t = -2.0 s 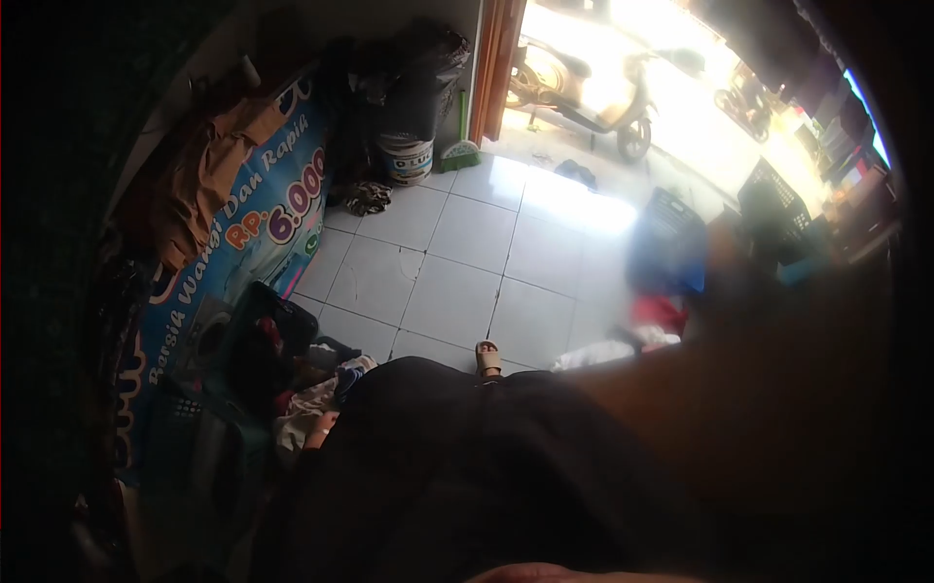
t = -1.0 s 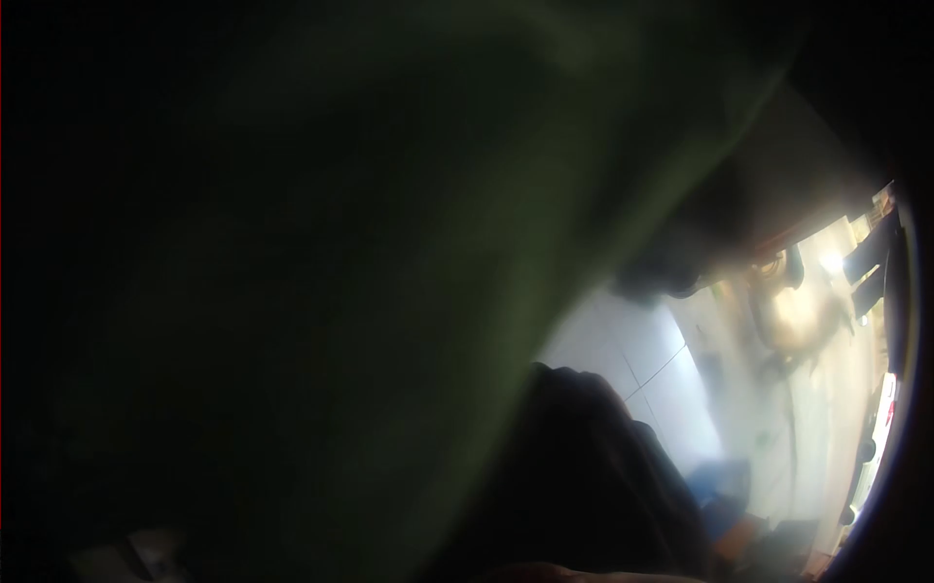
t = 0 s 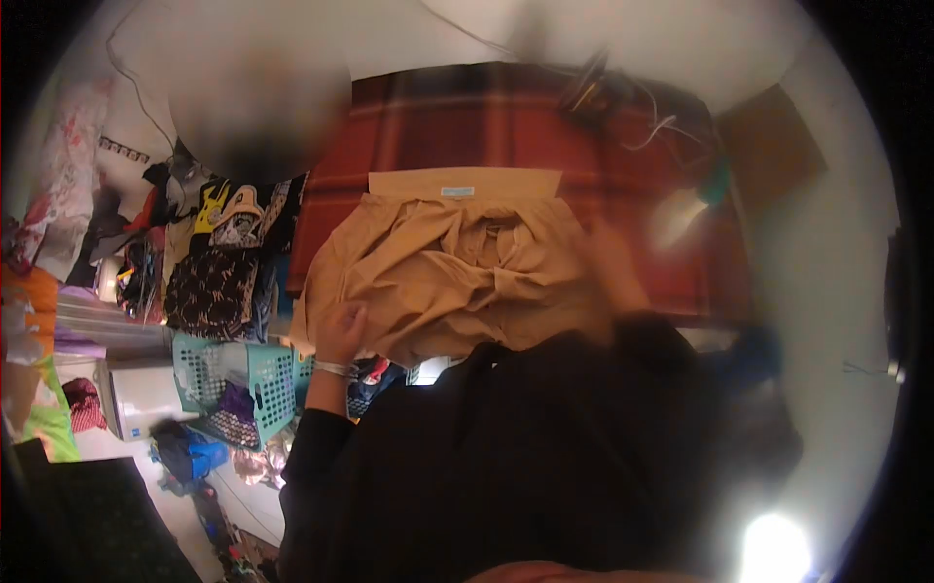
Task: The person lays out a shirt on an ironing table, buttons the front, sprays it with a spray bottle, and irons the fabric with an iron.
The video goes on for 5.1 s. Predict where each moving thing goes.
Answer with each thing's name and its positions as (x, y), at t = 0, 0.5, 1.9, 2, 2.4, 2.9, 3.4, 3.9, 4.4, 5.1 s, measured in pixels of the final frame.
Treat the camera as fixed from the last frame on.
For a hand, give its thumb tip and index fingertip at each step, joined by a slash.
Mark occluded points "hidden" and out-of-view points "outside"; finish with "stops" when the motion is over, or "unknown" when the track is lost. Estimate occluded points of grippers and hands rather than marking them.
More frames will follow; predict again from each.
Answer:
tan short-sleeved button shirt: (450, 270) (421, 274) (215, 327) (246, 323) (294, 328) (343, 302) (420, 297) (399, 243) (396, 186) (446, 219)
left hand: (361, 307)/(358, 303) (403, 214)/(418, 217) unknown
right hand: (577, 230)/(587, 221) (458, 226)/(465, 213) (424, 284)/(413, 268) (445, 272)/(435, 251) (445, 384)/(404, 360) (562, 241)/(540, 181) (582, 256)/(590, 242) (568, 117)/(565, 106) (577, 267)/(552, 252) (540, 302)/(553, 296)

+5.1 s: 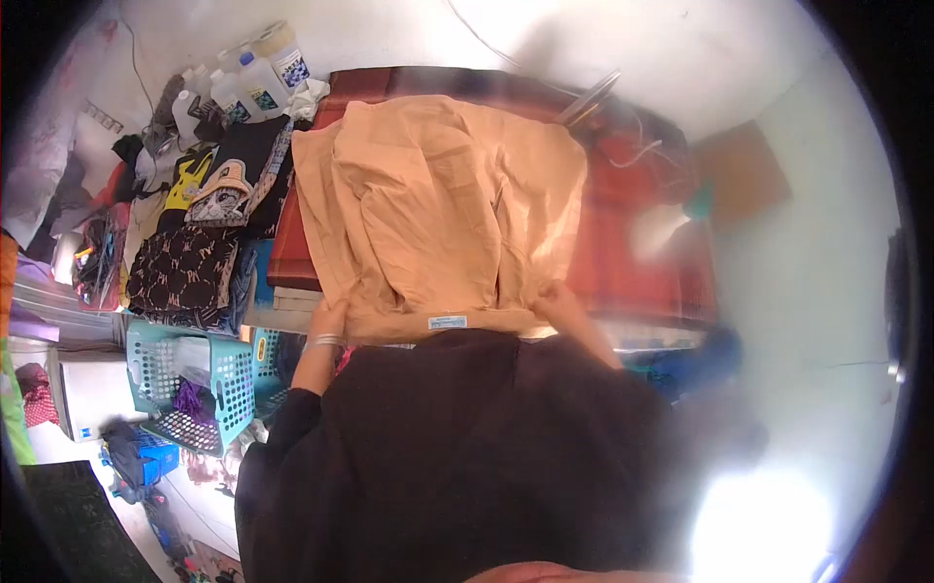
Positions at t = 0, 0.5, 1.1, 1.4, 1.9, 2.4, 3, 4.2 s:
tan short-sleeved button shirt: (438, 216) (431, 187) (439, 203) (435, 207) (440, 196) (438, 185) (442, 177) (419, 176)
left hand: (348, 294)/(344, 295) (441, 253)/(439, 243) (416, 286)/(410, 278) (427, 277)/(423, 269) (457, 244)/(458, 241) (456, 249)/(448, 250) (457, 239)/(454, 243) (459, 243)/(455, 242)
right hand: (535, 299)/(544, 294) (462, 263)/(453, 253) (496, 303)/(502, 290) (519, 299)/(524, 289) (480, 268)/(470, 256) (476, 253)/(473, 240) (481, 245)/(474, 234) (469, 253)/(469, 247)

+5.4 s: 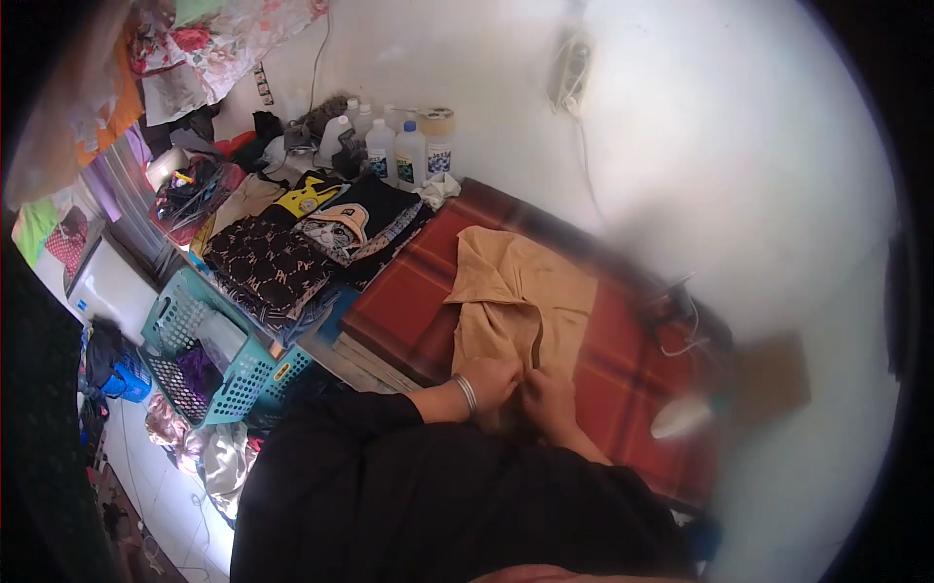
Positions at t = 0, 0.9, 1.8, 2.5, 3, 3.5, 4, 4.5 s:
tan short-sleeved button shirt: (521, 309) (523, 329) (607, 363) (556, 255) (497, 314) (485, 320) stops
left hand: (514, 380)/(514, 371) (462, 401)/(471, 384) (357, 247)/(367, 245) (346, 178)/(341, 168) (463, 385)/(455, 402) (468, 385)/(475, 377) (488, 406)/(490, 388) (489, 402)/(499, 391)
right hand: (524, 384)/(528, 376) (549, 419)/(551, 395) (762, 403)/(751, 347) (701, 316)/(682, 280) (524, 400)/(528, 401) (537, 384)/(529, 380) (528, 383)/(511, 395) (539, 386)/(541, 361)

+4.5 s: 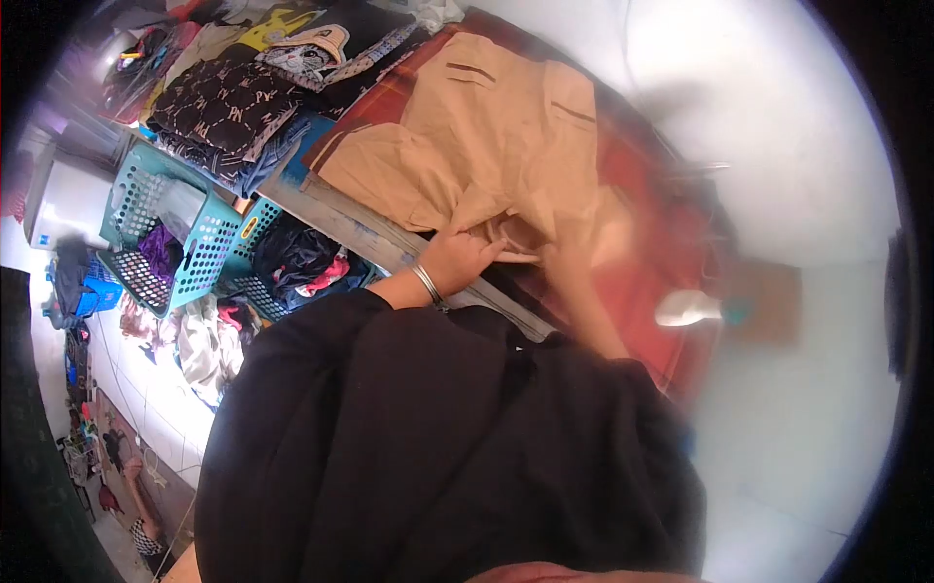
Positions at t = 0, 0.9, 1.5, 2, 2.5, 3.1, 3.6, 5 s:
tan short-sleeved button shirt: (489, 154) (495, 171) (496, 173) (494, 168) stops
left hand: (493, 252)/(506, 240) (511, 225)/(499, 223) (482, 242)/(478, 237) (484, 236)/(475, 231) (486, 232)/(473, 230) (485, 230)/(481, 236) (489, 232)/(483, 229) (490, 226)/(484, 228)
right hand: (552, 241)/(556, 211) (511, 245)/(511, 242) (500, 240)/(509, 239) (492, 243)/(495, 247) (492, 234)/(492, 239) (492, 233)/(492, 236) (493, 230)/(495, 237) (495, 241)/(496, 242)

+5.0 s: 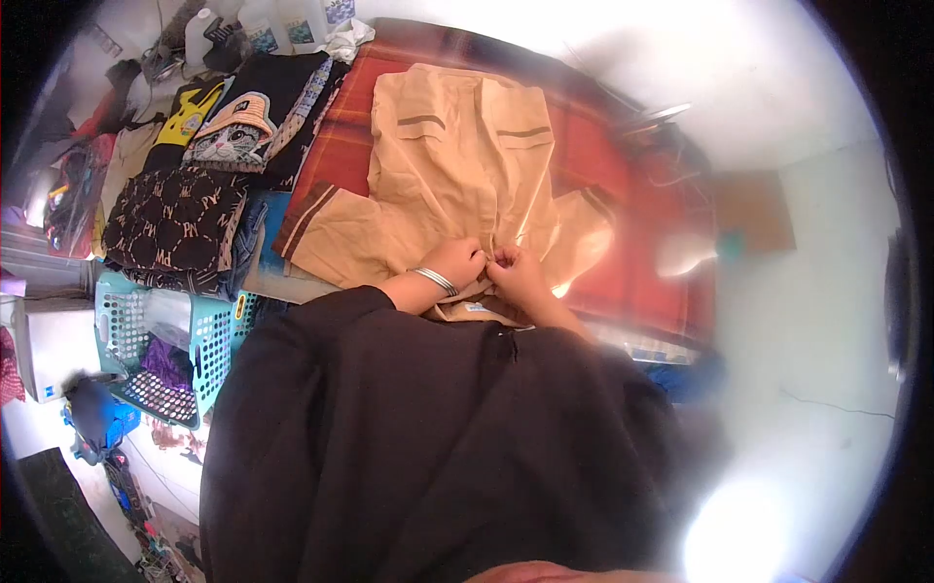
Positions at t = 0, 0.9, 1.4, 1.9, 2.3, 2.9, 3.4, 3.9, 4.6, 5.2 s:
left hand: (480, 249)/(474, 251) (486, 222)/(469, 209) (467, 198)/(455, 199) (470, 189)/(471, 197) (469, 201)/(465, 197) (467, 198)/(458, 206) (477, 204)/(463, 209) (475, 194)/(462, 201) (472, 203)/(466, 201) (479, 192)/(477, 200)
right hand: (489, 260)/(489, 259) (500, 226)/(498, 223) (473, 206)/(481, 202) (479, 199)/(484, 202) (475, 204)/(481, 205) (477, 200)/(484, 201) (482, 195)/(483, 199) (478, 199)/(481, 200) (479, 201)/(478, 202) (490, 200)/(488, 206)

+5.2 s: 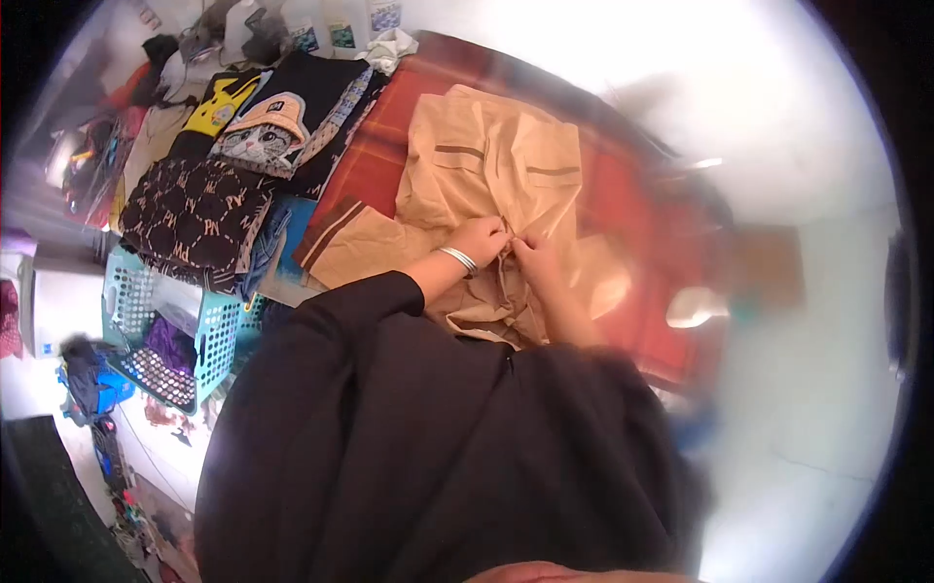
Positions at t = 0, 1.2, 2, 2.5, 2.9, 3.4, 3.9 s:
tan short-sleeved button shirt: (485, 208) (487, 209) (484, 205) (485, 204) (485, 205) (477, 210) (465, 210)
left hand: (504, 229)/(501, 236) (483, 189)/(473, 190) (501, 193)/(489, 190) (485, 192)/(473, 195) (495, 193)/(481, 200) (504, 193)/(501, 189) (496, 190)/(494, 194)
right hand: (514, 236)/(511, 241) (505, 210)/(509, 207) (507, 198)/(511, 196) (498, 202)/(505, 195) (502, 188)/(495, 191) (511, 197)/(511, 198) (499, 193)/(499, 190)

